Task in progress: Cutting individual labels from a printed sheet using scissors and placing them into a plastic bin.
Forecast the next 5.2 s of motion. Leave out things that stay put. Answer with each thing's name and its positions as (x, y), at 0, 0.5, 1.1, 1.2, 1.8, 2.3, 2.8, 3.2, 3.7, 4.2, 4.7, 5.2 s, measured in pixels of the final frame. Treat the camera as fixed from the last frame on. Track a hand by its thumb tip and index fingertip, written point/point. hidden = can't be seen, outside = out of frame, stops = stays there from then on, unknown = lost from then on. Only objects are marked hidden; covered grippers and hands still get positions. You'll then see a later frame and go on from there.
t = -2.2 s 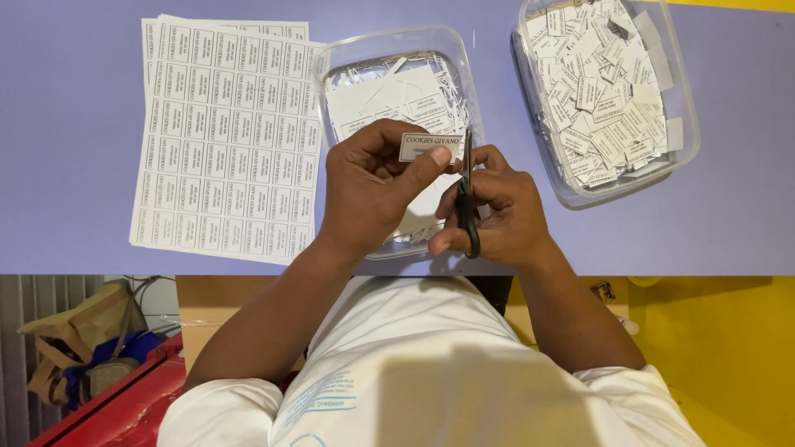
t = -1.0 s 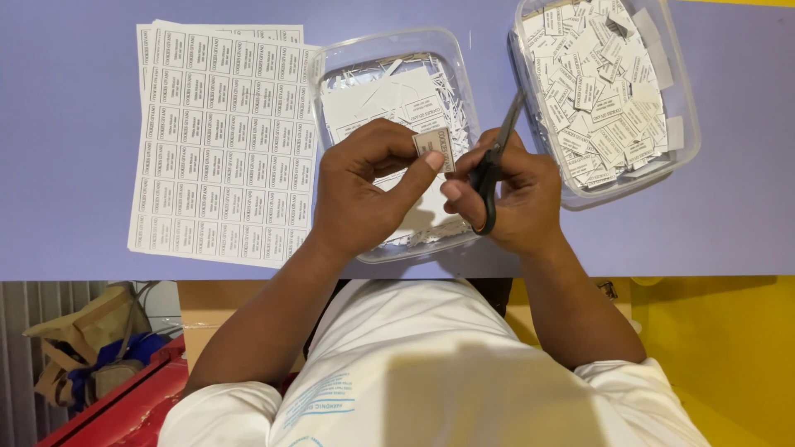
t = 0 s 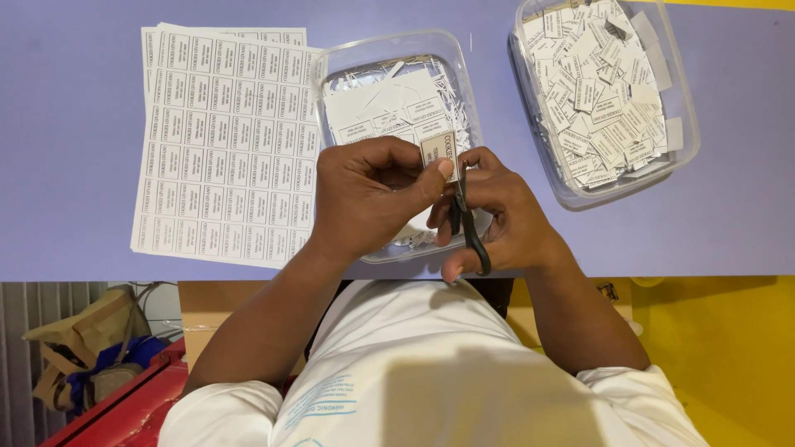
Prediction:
black-handled scissors: (463, 211) (462, 213) (466, 215) (466, 215) (463, 216) (461, 207) (500, 160) (500, 162) (463, 192) stops
small printed label: (440, 155) (439, 157) (449, 170) (448, 171) (447, 178) (446, 174) (440, 185) (434, 172) (431, 150) (436, 156) (434, 155) (421, 145)
left hand: (434, 166)/(423, 173) (433, 167)/(424, 177) (443, 180)/(431, 189) (442, 180)/(430, 189) (447, 188)/(435, 194) (448, 186)/(437, 188) (437, 190)/(432, 196) (434, 171)/(436, 173) (429, 153)/(421, 158) (434, 159)/(424, 166) (432, 157)/(424, 159) (443, 153)/(433, 141)
right hand: (441, 286)/(440, 236) (442, 288)/(442, 243) (440, 285)/(447, 246) (437, 284)/(448, 246) (437, 281)/(447, 245) (430, 266)/(449, 236) (454, 196)/(462, 187) (449, 188)/(458, 182) (423, 257)/(437, 215) (433, 268)/(439, 215) (432, 257)/(446, 222) (437, 253)/(447, 218)

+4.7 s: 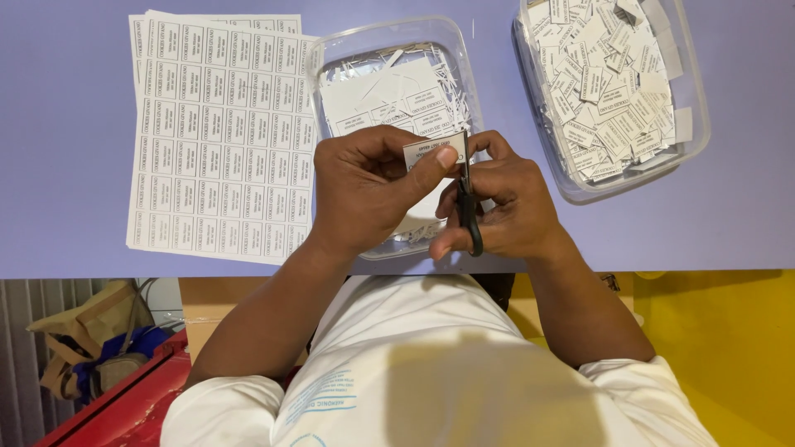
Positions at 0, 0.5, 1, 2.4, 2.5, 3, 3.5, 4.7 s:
black-handled scissors: (467, 192) (470, 188) (464, 199) (468, 203) (471, 206) (468, 203) (507, 162) (536, 168)
small printed label: (435, 151) (421, 141) (433, 141) (448, 160) (451, 165) (449, 167) (430, 158) hidden
left hand: (432, 153)/(424, 155) (444, 149)/(434, 137) (433, 157)/(422, 161) (445, 177)/(437, 182) (444, 179)/(441, 183) (441, 184)/(437, 184) (423, 171)/(425, 172) (385, 164)/(386, 134)
right hand: (432, 256)/(447, 219) (437, 251)/(448, 215) (438, 273)/(447, 229) (440, 273)/(451, 234) (442, 274)/(451, 235) (433, 269)/(450, 231) (458, 182)/(470, 166) (497, 155)/(515, 142)

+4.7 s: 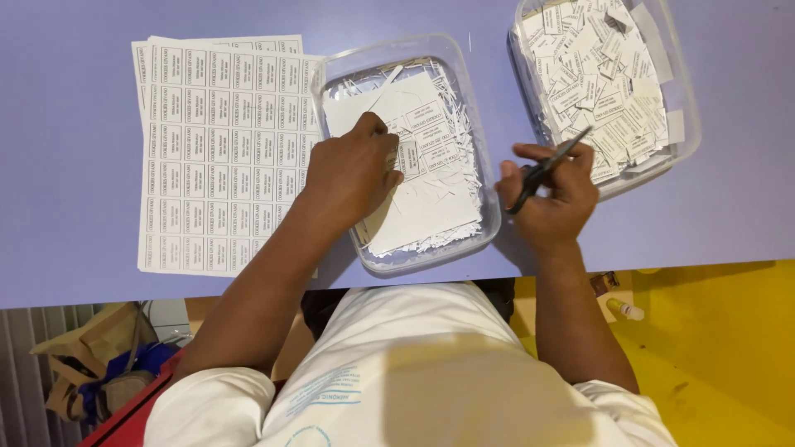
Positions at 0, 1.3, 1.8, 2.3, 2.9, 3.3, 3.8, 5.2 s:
black-handled scissors: (539, 174) (475, 212) (475, 237) (462, 236) (466, 234) (465, 232) (468, 228) (477, 229)
small printed label: (406, 158) (430, 192) (432, 174) (437, 176) (439, 178) (438, 179) (441, 179) (458, 195)
left hand: (390, 175)/(390, 145) (423, 199)/(427, 191) (442, 177)/(445, 155) (431, 189)/(420, 151) (437, 189)/(429, 154) (436, 193)/(428, 159) (434, 181)/(429, 186) (449, 195)/(444, 203)
right hand: (501, 162)/(518, 149) (449, 214)/(459, 195) (439, 297)/(440, 245) (436, 307)/(437, 264) (443, 308)/(443, 264) (436, 302)/(445, 260) (436, 295)/(447, 256) (441, 287)/(459, 254)

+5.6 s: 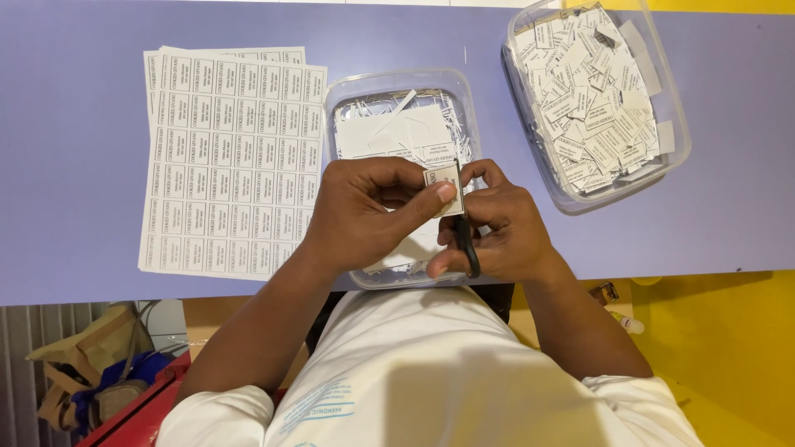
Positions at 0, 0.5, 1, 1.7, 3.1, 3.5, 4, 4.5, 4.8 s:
black-handled scissors: (462, 221) (460, 212) (454, 208) (456, 202) (457, 208) (463, 202) (506, 157) (492, 170) (467, 198)
small printed label: (443, 190) (429, 163) (424, 143) (431, 150) (423, 171) (424, 162) (449, 165) (443, 152) (436, 132)
left hand: (438, 188)/(433, 196) (431, 159)/(424, 145) (418, 144)/(408, 143) (416, 161)/(404, 157) (428, 172)/(395, 141) (422, 158)/(422, 144) (435, 169)/(443, 155) (432, 167)/(430, 162) (429, 149)/(433, 145)
right hand: (428, 275)/(447, 245) (421, 263)/(434, 232) (419, 259)/(427, 226) (421, 255)/(435, 229) (421, 261)/(439, 231) (421, 240)/(439, 222) (459, 170)/(468, 165) (443, 205)/(456, 181) (426, 252)/(437, 214)

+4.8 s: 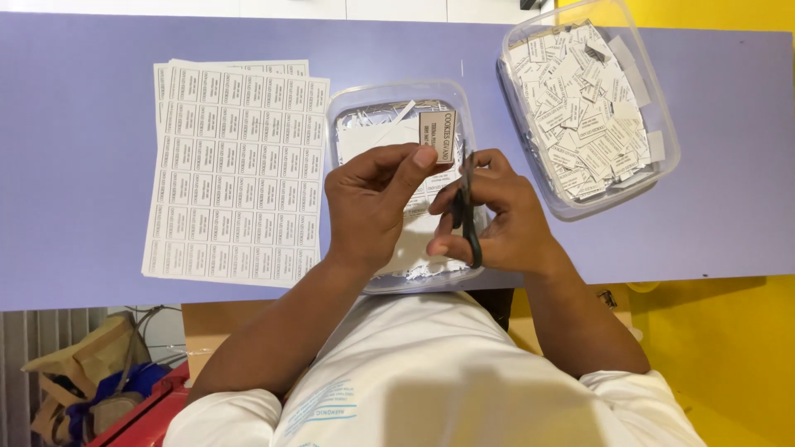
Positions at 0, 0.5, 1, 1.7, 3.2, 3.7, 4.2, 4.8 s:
black-handled scissors: (466, 201) (468, 207) (472, 205) (485, 215) (476, 215) (477, 209) (477, 205) (509, 178)
small printed label: (436, 138) (454, 141) (461, 141) (469, 157) (462, 163) (464, 166) stops
left hand: (429, 154)/(433, 150) (440, 166)/(441, 160) (445, 165)/(447, 159) (463, 174)/(463, 182) (456, 178)/(455, 191) (458, 183)/(456, 190) (457, 184)/(453, 189) (454, 182)/(451, 184)
right hand: (426, 254)/(437, 217) (429, 261)/(444, 228) (432, 253)/(451, 228) (445, 271)/(458, 236) (436, 267)/(455, 235) (439, 261)/(458, 233) (441, 255)/(462, 230) (459, 202)/(471, 199)

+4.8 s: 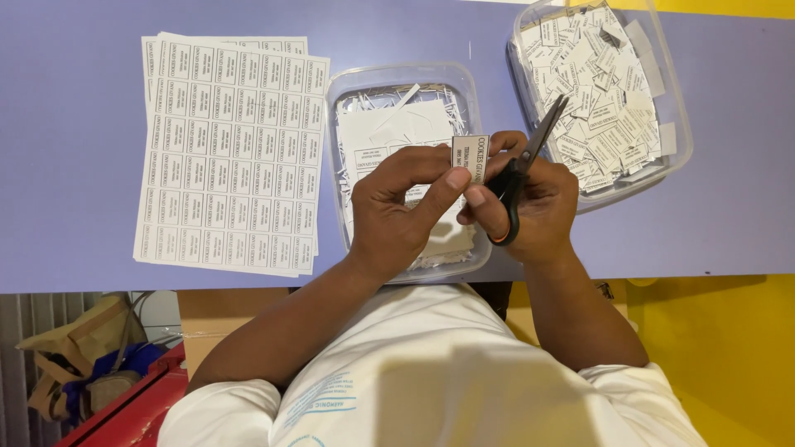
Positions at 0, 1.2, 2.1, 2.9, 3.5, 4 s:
black-handled scissors: (518, 170) (474, 193) (471, 197) (476, 204) (531, 169) (539, 160)
small printed label: (470, 160) (437, 155) (436, 162) (441, 174) (451, 177) (471, 175)
left hand: (461, 174)/(458, 176) (452, 166)/(449, 176) (450, 174)/(447, 187) (450, 186)/(447, 192) (447, 180)/(462, 196) (422, 175)/(459, 195)
right hand: (465, 194)/(477, 190) (437, 263)/(454, 217) (437, 262)/(451, 222) (443, 259)/(465, 233) (484, 186)/(483, 164) (487, 172)/(493, 171)

